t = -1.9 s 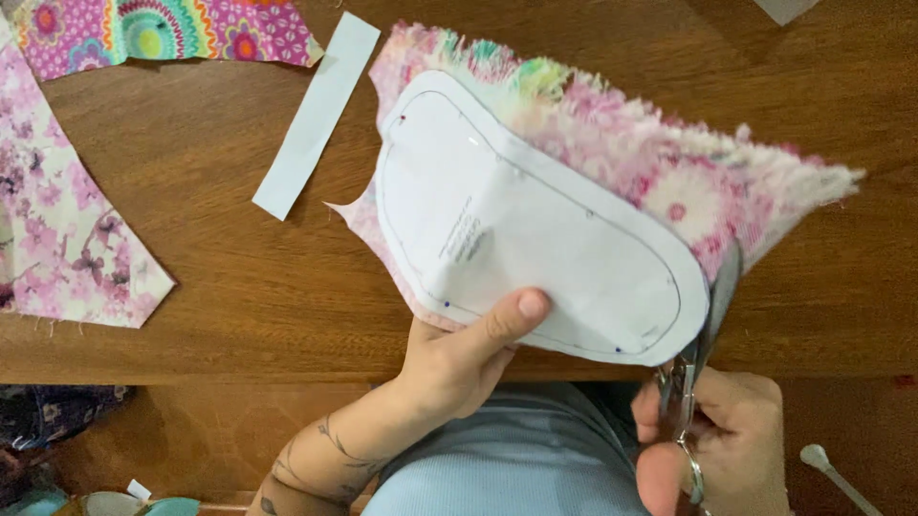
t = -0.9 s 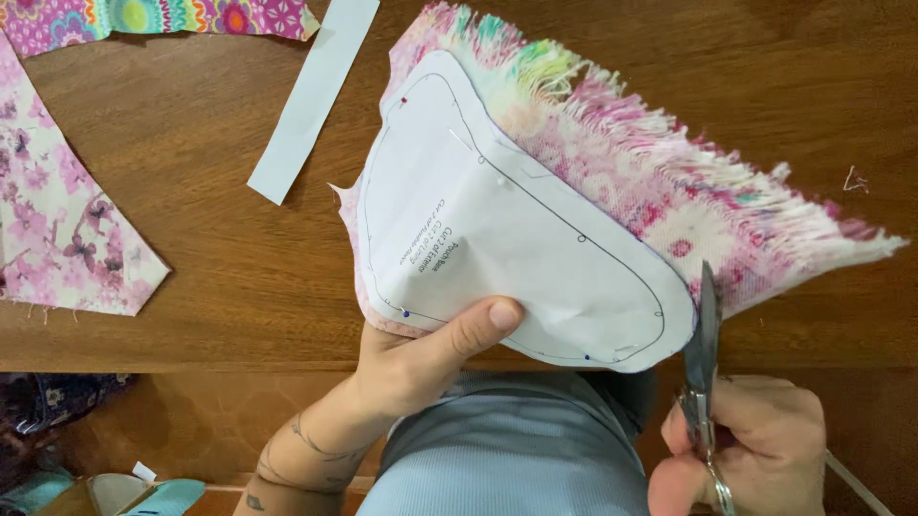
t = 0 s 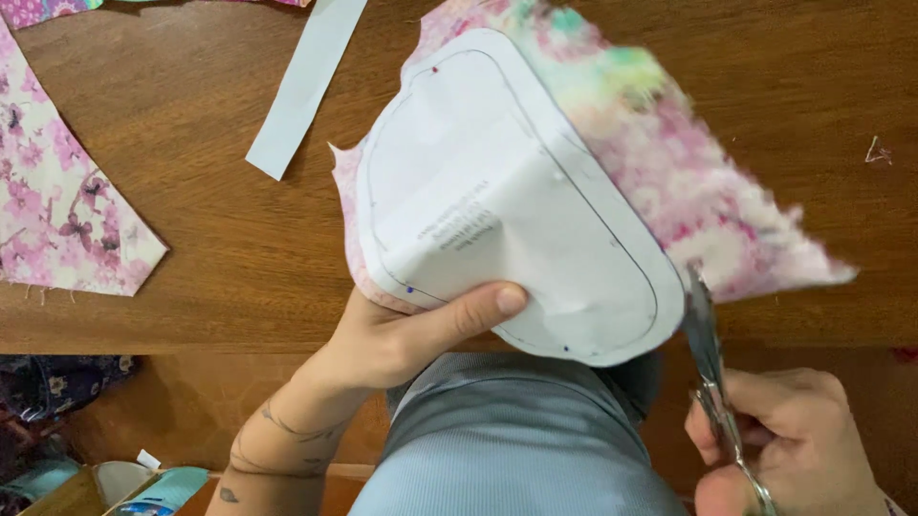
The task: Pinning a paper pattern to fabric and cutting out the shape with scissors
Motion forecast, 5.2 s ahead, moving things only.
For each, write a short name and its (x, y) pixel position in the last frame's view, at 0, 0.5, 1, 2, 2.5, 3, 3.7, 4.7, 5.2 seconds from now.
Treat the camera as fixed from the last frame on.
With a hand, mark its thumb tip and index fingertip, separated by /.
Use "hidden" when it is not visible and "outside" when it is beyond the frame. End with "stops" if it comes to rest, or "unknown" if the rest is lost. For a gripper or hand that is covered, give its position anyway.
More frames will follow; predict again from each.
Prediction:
white paper pattern pinned to pink fabric: (514, 204) (528, 221) (525, 215) (534, 237) (525, 227) (492, 204) (510, 168) (500, 166) (489, 179)
silver metal scissors: (713, 390) (708, 383) (709, 376) (684, 369) (675, 371) outside outside outside (685, 353)
left hand: (511, 302)/(509, 209) (526, 314)/(542, 239) (517, 312)/(529, 223) (535, 331)/(567, 261) (521, 319)/(545, 248) (503, 273)/(476, 195) (480, 165)/(490, 189) (490, 204)/(498, 171) (472, 177)/(488, 155)
right hand: (720, 492)/(715, 457) (697, 483)/(722, 454) (695, 477)/(744, 452) (665, 460)/(688, 427) (682, 476)/(686, 427) unknown

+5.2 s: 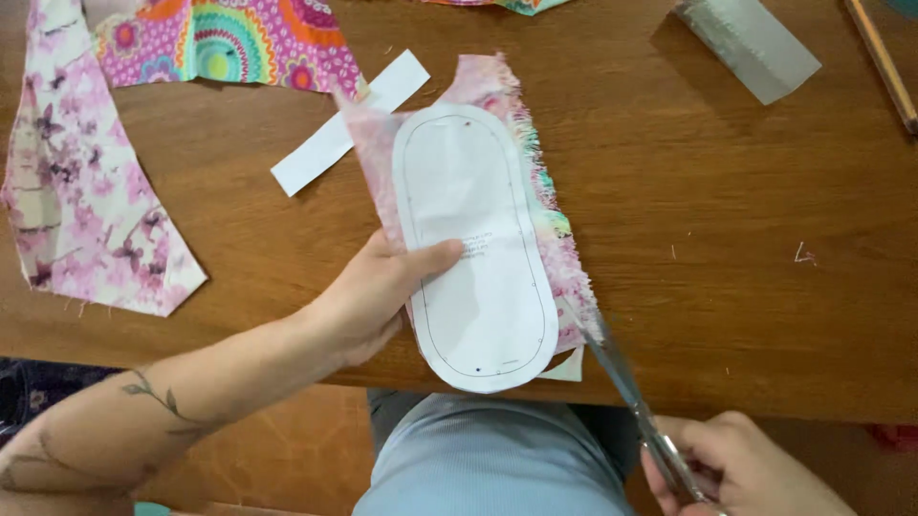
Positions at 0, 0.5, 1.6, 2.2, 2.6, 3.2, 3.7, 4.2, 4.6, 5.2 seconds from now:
white paper pattern pinned to pink fabric: (473, 247) (492, 242) (502, 262) (506, 258) (546, 306) (532, 294) (547, 306) (546, 321) (548, 316) (572, 355)
silver metal scissors: (638, 413) (618, 411) (628, 408) (630, 401) (650, 394) (640, 389) (645, 394) (644, 387) (646, 383) (671, 393)
left hand: (459, 244)/(475, 226) (471, 278)/(472, 220) (486, 307)/(500, 260) (490, 304)/(507, 265) (517, 340)/(534, 289) (511, 332)/(527, 297) (522, 342)/(546, 299) (528, 354)/(551, 334) (528, 354)/(557, 335) (543, 388)/(570, 378)
right hand: (662, 510)/(671, 491) (635, 515)/(613, 470) (600, 494)/(620, 467) (577, 479)/(623, 468) (603, 508)/(621, 449) (581, 481)/(634, 461) (596, 495)/(611, 442) (590, 475)/(612, 432) (583, 469)/(625, 451) (616, 507)/(654, 467)

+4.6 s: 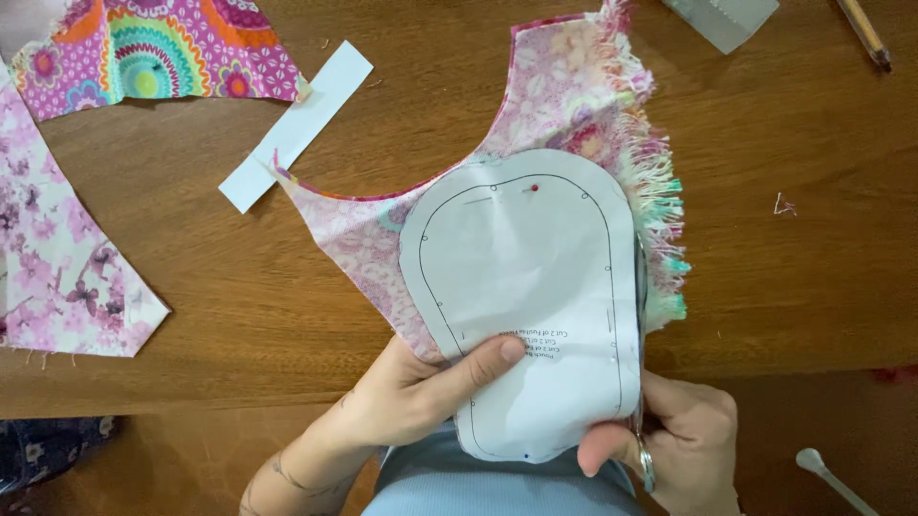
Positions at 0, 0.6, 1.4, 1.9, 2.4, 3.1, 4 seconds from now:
white paper pattern pinned to pink fabric: (528, 304) (558, 342) (517, 378) (510, 347) (510, 354) (500, 353) (484, 360)
silver metal scissors: (641, 358) (668, 366) (646, 364) (627, 363) (651, 359) (646, 352) (656, 363)
left hand: (511, 347)/(540, 322) (531, 381)/(560, 366) (217, 423)/(443, 253) (545, 308)/(392, 202) (594, 260)/(482, 249) (586, 262)/(463, 225) (578, 281)/(464, 249)
right hand: (586, 458)/(628, 431) (623, 495)/(659, 445) (611, 473)/(639, 438) (602, 471)/(626, 436) (617, 479)/(656, 418) (599, 472)/(655, 428) (608, 473)/(662, 437)

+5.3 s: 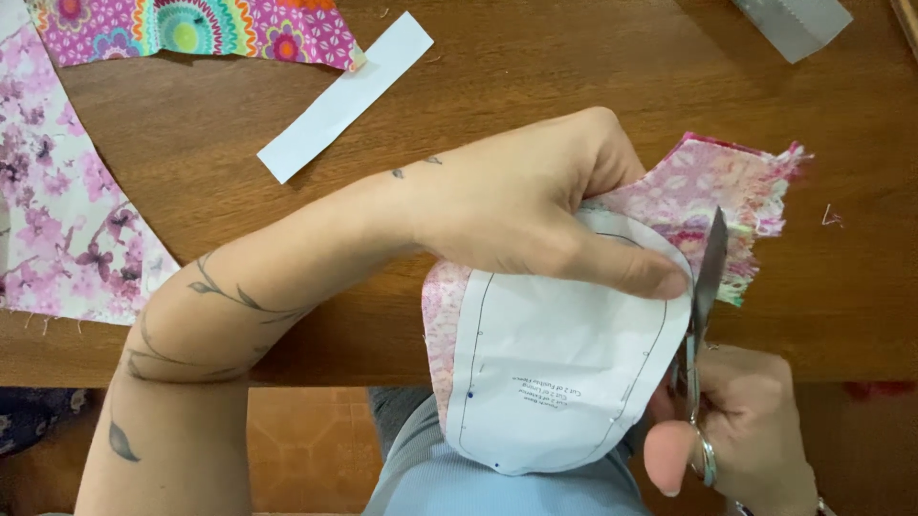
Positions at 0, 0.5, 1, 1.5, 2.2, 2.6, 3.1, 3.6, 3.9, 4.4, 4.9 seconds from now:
white paper pattern pinned to pink fabric: (562, 344) (551, 339) (547, 341) (540, 332) (592, 270) (586, 302) (586, 295) (576, 290) (568, 293) (545, 288) (533, 312)
silver metal scissors: (694, 344) (697, 347) (698, 358) (704, 360) (726, 324) (730, 340) (724, 341) (718, 350) (718, 359) (714, 361) (701, 364)
left hand: (681, 288)/(573, 255) (674, 291)/(563, 251) (667, 301)/(565, 266) (654, 304)/(554, 247) (683, 197)/(677, 169) (681, 257)/(711, 250) (680, 254)/(705, 251) (667, 249)/(692, 248) (657, 258)/(680, 256) (638, 257)/(662, 262) (633, 286)/(632, 290)
right hand: (662, 458)/(692, 430) (664, 465)/(700, 443) (662, 465)/(700, 466) (668, 460)/(703, 453) (673, 413)/(696, 424) (695, 463)/(703, 423) (685, 465)/(688, 411) (666, 454)/(701, 433) (671, 461)/(718, 457) (674, 465)/(701, 465) (680, 502)/(724, 434)

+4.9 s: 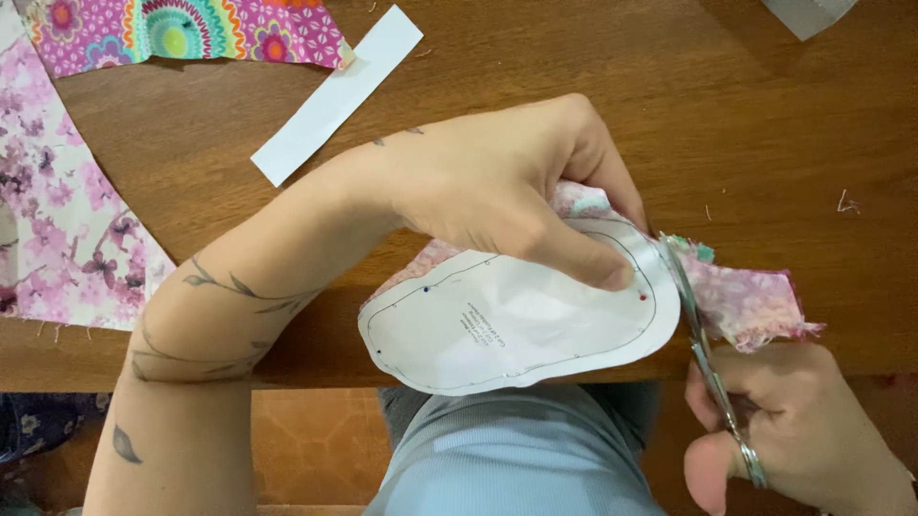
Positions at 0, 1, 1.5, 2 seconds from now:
white paper pattern pinned to pink fabric: (519, 308) (533, 293) (554, 308) (551, 318)
silver metal scissors: (704, 355) (717, 342) (733, 340) (731, 341)
frayed pink fabric offcut: (749, 304) (729, 261) (783, 211) (783, 211)
left hand: (620, 280)/(622, 284) (636, 263)/(631, 237) (677, 293)/(680, 280) (668, 325)/(671, 315)
right hand: (683, 496)/(729, 426) (683, 440)/(712, 444) (685, 441)/(807, 402) (705, 413)/(822, 394)

